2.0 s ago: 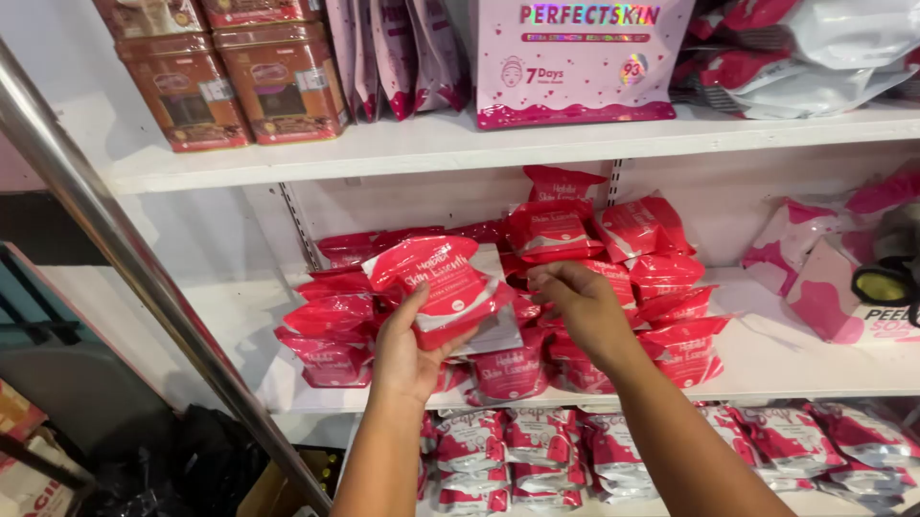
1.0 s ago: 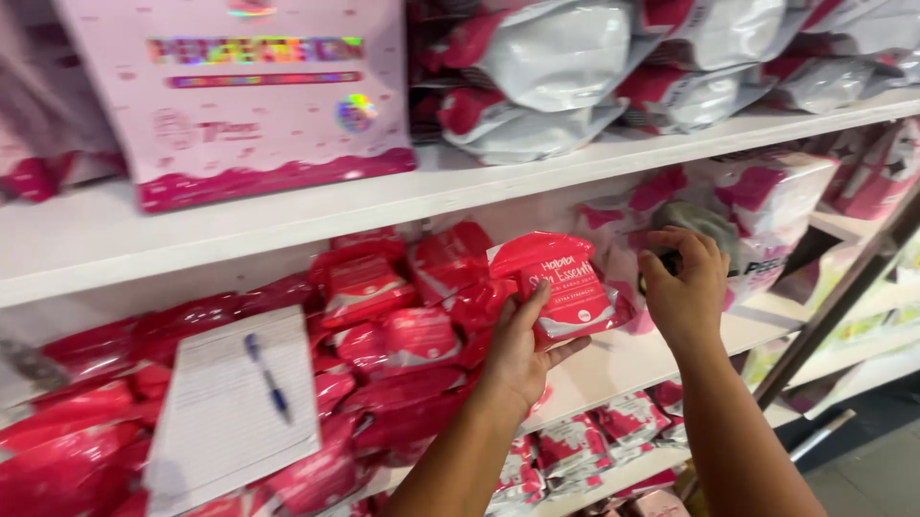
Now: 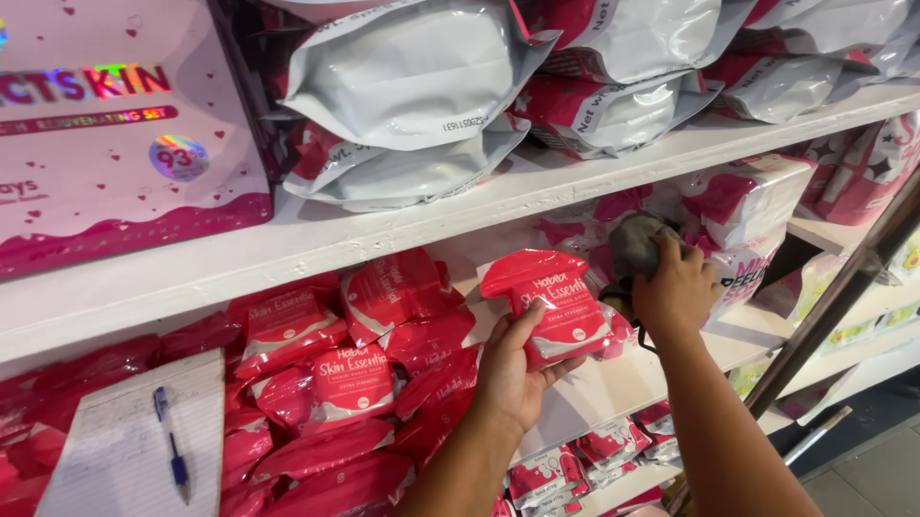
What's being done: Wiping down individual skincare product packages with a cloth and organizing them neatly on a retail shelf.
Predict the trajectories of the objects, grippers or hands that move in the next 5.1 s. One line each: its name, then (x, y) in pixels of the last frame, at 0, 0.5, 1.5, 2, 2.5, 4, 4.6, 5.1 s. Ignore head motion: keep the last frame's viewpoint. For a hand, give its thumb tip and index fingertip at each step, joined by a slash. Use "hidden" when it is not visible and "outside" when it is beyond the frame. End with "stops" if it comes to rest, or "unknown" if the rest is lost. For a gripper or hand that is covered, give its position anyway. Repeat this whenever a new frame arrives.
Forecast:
red skincare soap packet: (551, 304) (386, 357) outside outside outside outside outside outside
gray cloth with black trim: (638, 256) (438, 388) hidden outside outside outside outside outside
left hand: (534, 303)/(541, 299) (353, 371)/(371, 345) outside outside outside outside outside/(140, 481) outside/(106, 479)
right hand: (637, 277)/(661, 239) (529, 378)/(552, 314) outside outside/(45, 470) outside outside outside outside/(164, 494)

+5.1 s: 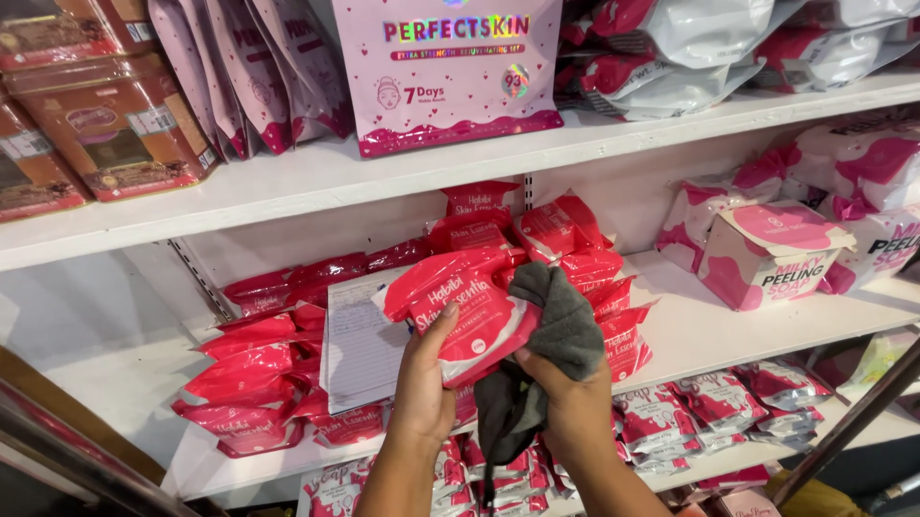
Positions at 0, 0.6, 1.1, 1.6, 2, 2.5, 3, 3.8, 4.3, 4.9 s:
red skincare soap packet: (463, 313) (412, 345) (569, 377) (721, 317) (730, 241) (742, 251) (810, 248) (706, 258) (682, 254) (671, 249)
gray cloth with black trim: (543, 345) (479, 361) (616, 332) (794, 266) (794, 277) (818, 275) (890, 168) (813, 220) stops
left hand: (448, 307)/(461, 293) (434, 367)/(446, 342) (577, 353)/(572, 322) (728, 321)/(703, 304) (745, 271)/(758, 257) (767, 245)/(796, 240) (813, 254)/(796, 245) (694, 267)/(689, 267) (678, 275)/(657, 260) (667, 289)/(649, 266)
right hand: (517, 357)/(544, 279) (496, 420)/(478, 349) (669, 387)/(666, 320) (859, 282)/(869, 233) (873, 326)/(898, 264) (860, 309)/(898, 262) outside (752, 298)/(745, 261) (713, 284)/(699, 256) (701, 281)/(692, 252)

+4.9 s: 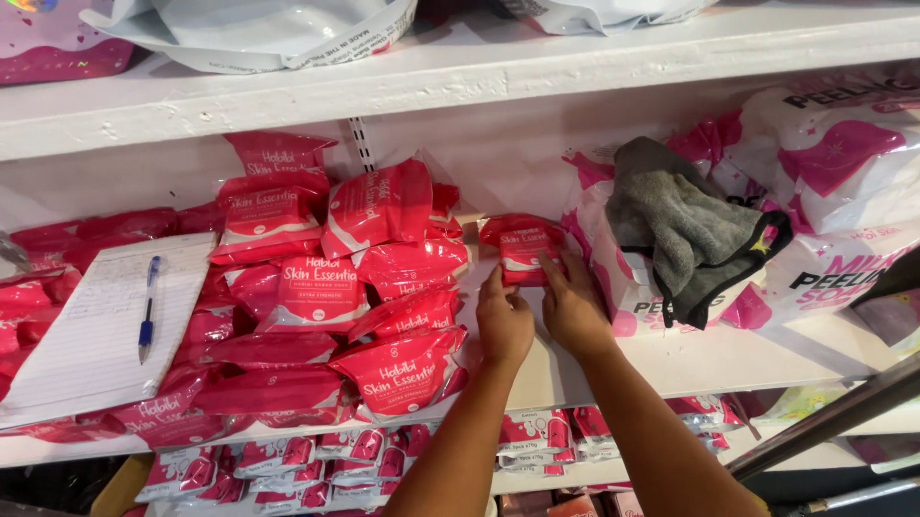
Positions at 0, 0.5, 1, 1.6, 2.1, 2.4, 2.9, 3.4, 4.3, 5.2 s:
gray cloth with black trim: (690, 230) (690, 230) (690, 230) (690, 230) (690, 230) (690, 230) (690, 230) (690, 230) (690, 230) (672, 217)
red skincare soap packet: (404, 372) (404, 372) (404, 372) (404, 372) (404, 372) (404, 372) (404, 372) (404, 372) (515, 358) (549, 323)
left hand: (513, 295)/(499, 264) (513, 304)/(491, 263) (523, 313)/(496, 259) (526, 304)/(496, 257) (526, 369)/(511, 310) (496, 404)/(495, 345) (357, 410)/(344, 348) (326, 427)/(320, 372) (502, 395)/(494, 354) (515, 325)/(529, 325)
right hand: (550, 293)/(544, 255) (547, 305)/(537, 266) (542, 306)/(542, 261) (542, 309)/(546, 263) (545, 376)/(543, 316) (509, 387)/(515, 321) (425, 401)/(410, 332) (407, 398)/(393, 384) (546, 331)/(537, 327) (680, 230)/(709, 219)

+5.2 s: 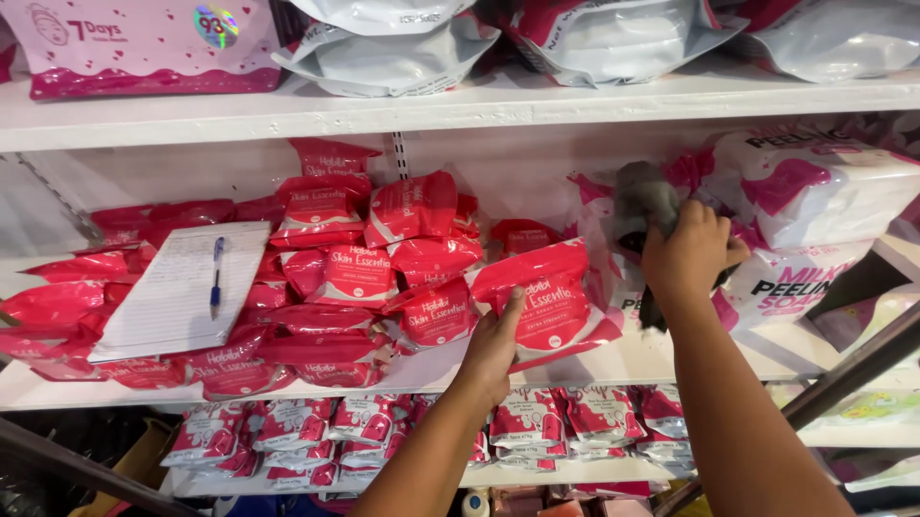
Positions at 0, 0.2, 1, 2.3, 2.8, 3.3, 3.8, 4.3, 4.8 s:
gray cloth with black trim: (650, 215) (609, 225) (530, 281) (569, 275) (552, 282) (499, 272) (459, 298) (574, 299) (596, 292)
red skincare soap packet: (543, 302) (522, 306) (454, 348) (466, 274) (465, 291) (457, 317) (502, 263) (498, 293) (443, 279)
left hand: (515, 292)/(527, 299) (486, 290)/(493, 291) (445, 355)/(434, 331) (451, 280)/(458, 286) (463, 299)/(457, 279) (487, 324)/(472, 287) (477, 316)/(478, 295) (479, 294)/(483, 279) (435, 282)/(432, 269)
right hand: (655, 225)/(678, 217) (615, 248)/(643, 241) (507, 298)/(528, 279) (567, 273)/(558, 254) (542, 292)/(565, 272) (513, 314)/(519, 266) (504, 344)/(495, 290) (576, 290)/(551, 274) (625, 288)/(608, 259)

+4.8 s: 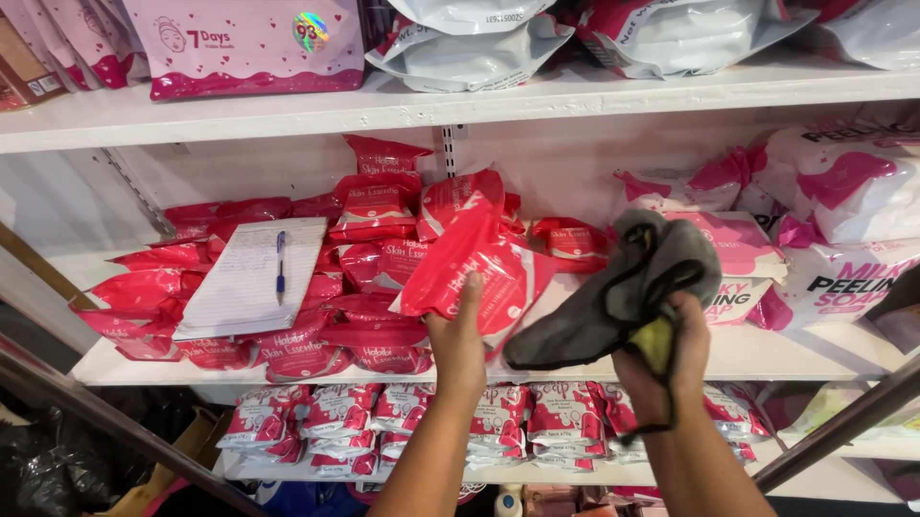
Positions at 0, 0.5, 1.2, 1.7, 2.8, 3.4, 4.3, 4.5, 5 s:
gray cloth with black trim: (632, 294) (556, 318) (538, 342) (551, 370) (554, 324) stops
red skincare soap packet: (479, 279) (483, 269) (481, 277) (529, 282) (578, 236) stops
left hand: (472, 279)/(468, 268) (478, 292)/(464, 272) (472, 298)/(460, 277) (529, 309)/(512, 278) (574, 262)/(556, 241) (569, 253)/(551, 230) (559, 258)/(557, 243) (558, 259)/(554, 240) (562, 271)/(546, 239)
right hand: (665, 288)/(647, 259) (538, 330)/(572, 318) (520, 358)/(530, 323) (580, 354)/(571, 317) (611, 248)/(605, 249) (604, 241)/(601, 251) (573, 290)/(578, 257) stops

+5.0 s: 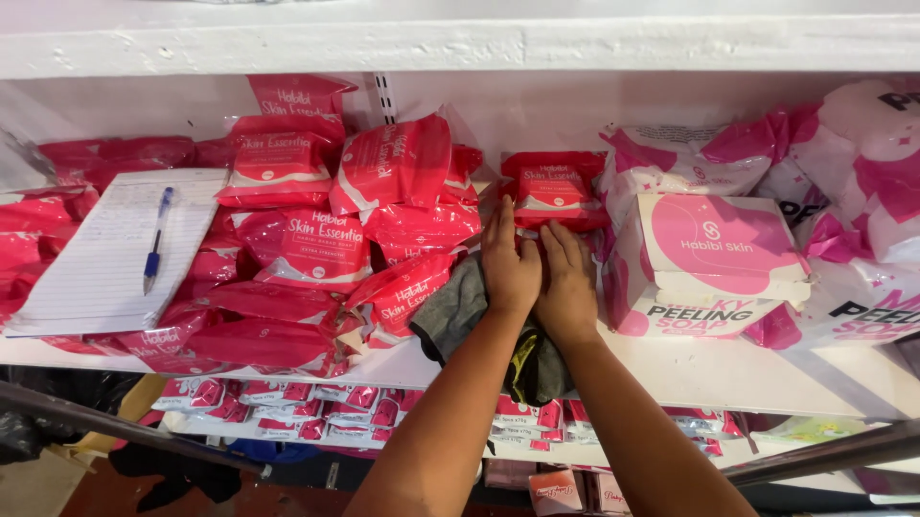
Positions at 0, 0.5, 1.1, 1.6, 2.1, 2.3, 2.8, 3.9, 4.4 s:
red skincare soap packet: (553, 188) (550, 188) (554, 185) (553, 181) (550, 168) stops
red skincare soap packet: (392, 164) (392, 164) (392, 164) (392, 164) (392, 164) (392, 164) (392, 164) (352, 141) (352, 136)
left hand: (524, 238)/(506, 195) (533, 240)/(498, 200) (538, 223)/(494, 186) (536, 220)/(515, 187) (533, 245)/(504, 199) (515, 249)/(500, 196) (355, 230)/(315, 145) (300, 222)/(287, 135) (302, 225)/(272, 141)
right hand: (532, 269)/(546, 226) (555, 263)/(557, 231) (554, 259)/(562, 220) (550, 266)/(557, 210) (536, 260)/(560, 215) (516, 256)/(529, 207) (365, 236)/(366, 170) (348, 199)/(340, 119) (351, 184)/(331, 121)

